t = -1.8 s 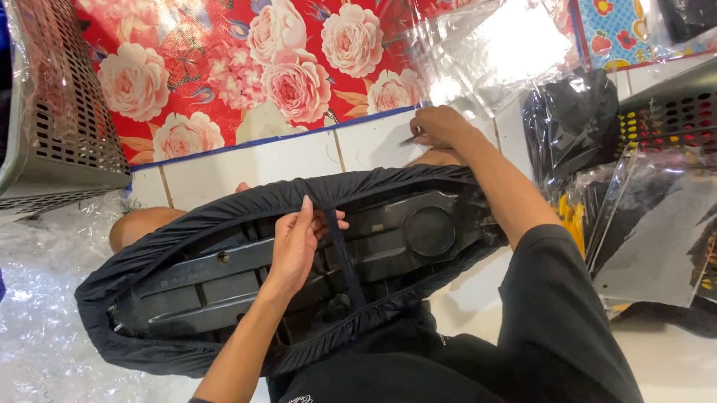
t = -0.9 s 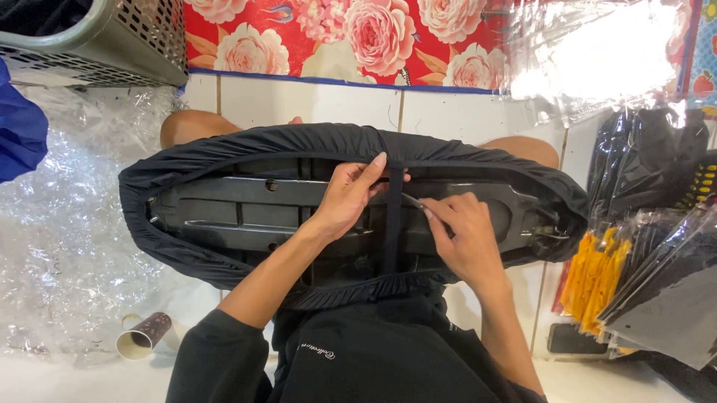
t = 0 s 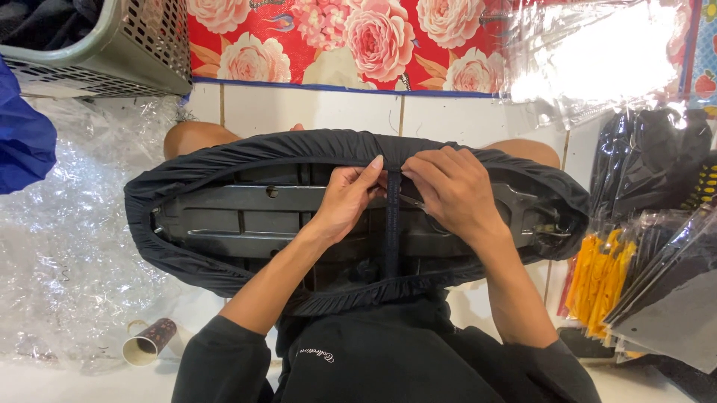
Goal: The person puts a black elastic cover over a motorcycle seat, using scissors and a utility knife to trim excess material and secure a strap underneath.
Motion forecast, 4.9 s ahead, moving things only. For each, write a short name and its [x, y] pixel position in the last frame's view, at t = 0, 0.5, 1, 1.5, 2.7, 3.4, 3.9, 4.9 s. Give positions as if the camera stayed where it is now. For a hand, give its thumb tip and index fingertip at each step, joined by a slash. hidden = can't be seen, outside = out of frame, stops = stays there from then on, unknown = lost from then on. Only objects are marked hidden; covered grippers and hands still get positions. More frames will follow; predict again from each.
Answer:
motorcycle seat with black elastic cover: [356, 221] [361, 221] [368, 215] [368, 216] [378, 213] [390, 216] [364, 210] [359, 212]
black-handled scissors: [420, 204] [425, 205] [424, 199] hidden [437, 206] [441, 211] [431, 198] [414, 193]
left hand: [381, 161]/[395, 174] [388, 188]/[380, 196] [385, 174]/[377, 171] [392, 183]/[369, 182] [393, 181]/[384, 159] [398, 169]/[396, 168] [385, 147]/[382, 155] [386, 150]/[386, 158]
right hand: [408, 168]/[407, 166] [415, 160]/[414, 167] [423, 178]/[437, 196] [402, 177]/[406, 168] [442, 207]/[450, 202] [454, 228]/[455, 208] [424, 219]/[443, 194] [409, 217]/[429, 193]

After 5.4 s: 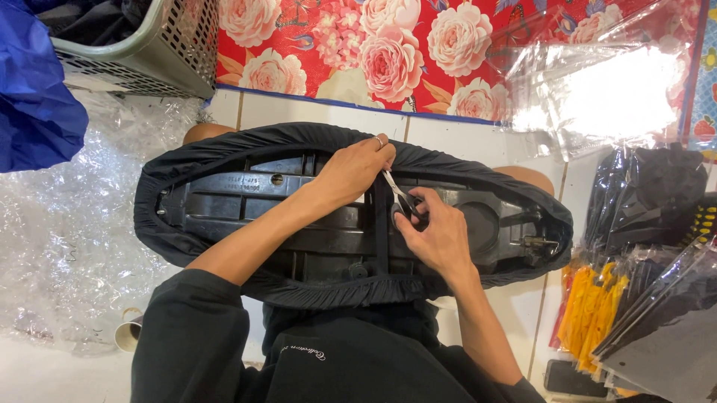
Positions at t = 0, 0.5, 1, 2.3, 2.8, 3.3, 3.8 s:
black-handled scissors: [401, 198] [405, 197] [413, 204] [403, 199] [405, 199] [426, 200] [421, 192]
left hand: [386, 160]/[381, 165] [382, 152]/[386, 155] [381, 169]/[379, 167] [387, 163]/[395, 154] [387, 164]/[404, 157] [355, 148]/[346, 169] [358, 161]/[354, 157]
right hand: [395, 215]/[410, 196] [406, 213]/[414, 195] [406, 227]/[422, 208] [396, 217]/[413, 198] [401, 214]/[415, 192] [423, 222]/[435, 200] [401, 205]/[417, 190]

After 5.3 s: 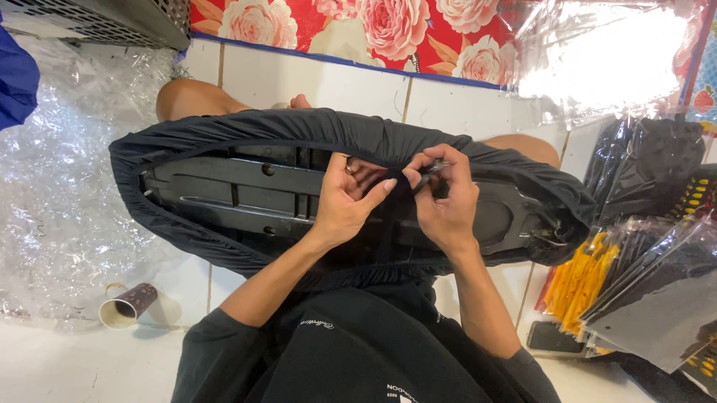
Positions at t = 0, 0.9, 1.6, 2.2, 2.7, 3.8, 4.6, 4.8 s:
black-handled scissors: [430, 171] [416, 194] [416, 192] [419, 193] [425, 188] [441, 185] [453, 214] [448, 187]
left hand: [390, 183]/[368, 142] [382, 164]/[368, 142] [382, 161]/[369, 142] [381, 162]/[369, 140] [382, 161]/[370, 140] [380, 155]/[375, 137] [367, 161]/[363, 132] [359, 167]/[364, 142]
right hand: [409, 167]/[428, 153] [417, 210]/[420, 181] [420, 206]/[419, 178] [412, 213]/[424, 187] [429, 203]/[430, 177] [438, 208]/[447, 176] [423, 234]/[432, 185] [418, 216]/[430, 166]

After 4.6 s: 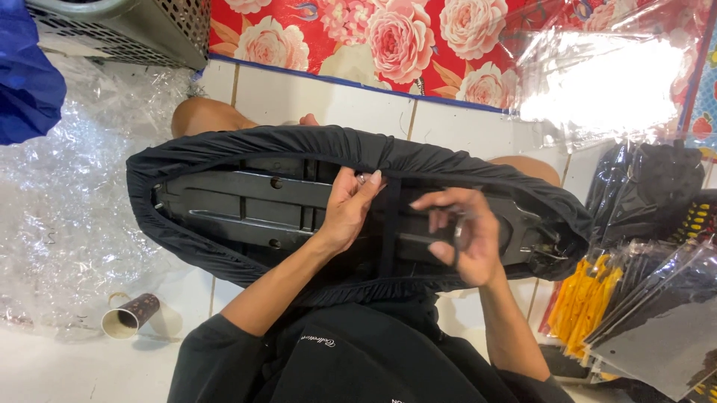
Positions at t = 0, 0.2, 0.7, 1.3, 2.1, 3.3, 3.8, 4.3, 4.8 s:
black-handled scissors: [459, 229] [455, 203] [441, 213] [419, 224] [391, 212] [426, 204] [427, 220] [457, 211] [456, 232]
left hand: [375, 176]/[372, 149] [367, 182]/[372, 158] [345, 177]/[366, 138] [365, 168]/[375, 185] [363, 172]/[373, 187] [365, 173]/[379, 185] [366, 175]/[379, 182] [365, 176]/[380, 181] [407, 181]/[400, 173]
right hand: [429, 248]/[438, 201] [425, 231]/[437, 182] [415, 242]/[417, 205] [404, 216]/[413, 206] [388, 214]/[387, 194] [454, 210]/[406, 214] [446, 229]/[406, 232] [476, 225]/[431, 217] [449, 248]/[444, 232]

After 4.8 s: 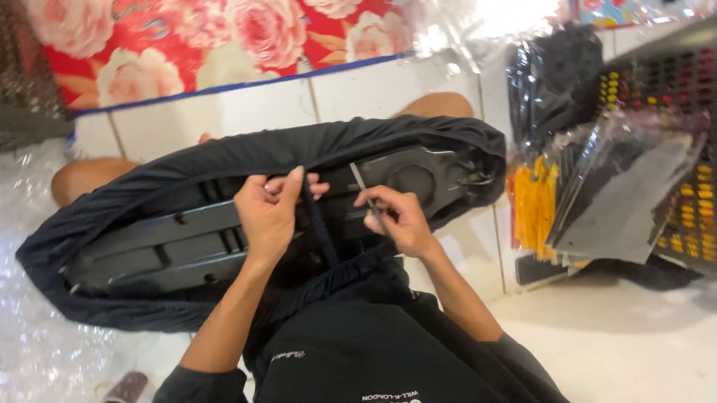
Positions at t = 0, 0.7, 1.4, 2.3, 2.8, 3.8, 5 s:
motorcycle seat with black elastic cover: [267, 226] [280, 205] [246, 197] [243, 193] [248, 201] [247, 193] [249, 195]
black-handled scissors: [370, 201] [392, 188] [395, 230] [358, 171] [353, 171] [358, 204] [386, 197]
left hand: [299, 172]/[293, 166] [329, 243]/[323, 242] [312, 200]/[309, 179] [303, 181]/[302, 162] [304, 203]/[305, 165] [301, 202]/[291, 147] [304, 208]/[292, 141]
right hand: [365, 220]/[361, 205] [379, 201]/[377, 186] [374, 259]/[381, 224] [322, 187]/[346, 164] [319, 182]/[338, 161] [373, 231]/[361, 189] [400, 224]/[386, 172]

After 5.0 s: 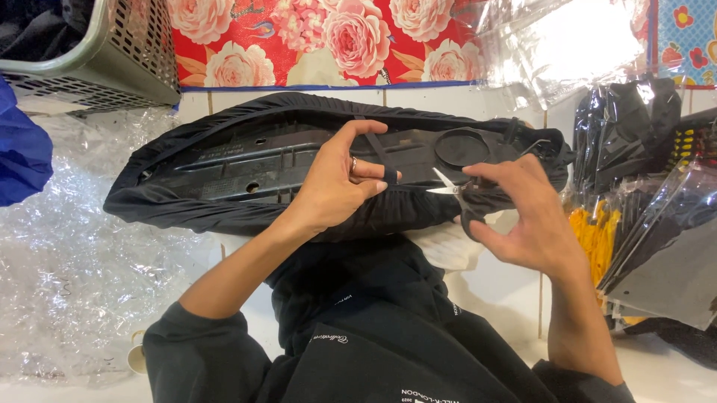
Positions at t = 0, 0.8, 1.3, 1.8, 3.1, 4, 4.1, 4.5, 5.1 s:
black-handled scissors: [460, 193] [432, 206] [430, 207] [444, 205] [434, 200] [428, 210] [422, 212] [418, 213] [408, 214]
right hand: [468, 220]/[466, 169] [439, 226]/[441, 201] [434, 231]/[439, 205] [441, 232]/[450, 204] [446, 216]/[440, 192] [424, 232]/[432, 208] [422, 236]/[428, 213] [412, 236]/[424, 214] [406, 234]/[415, 213]

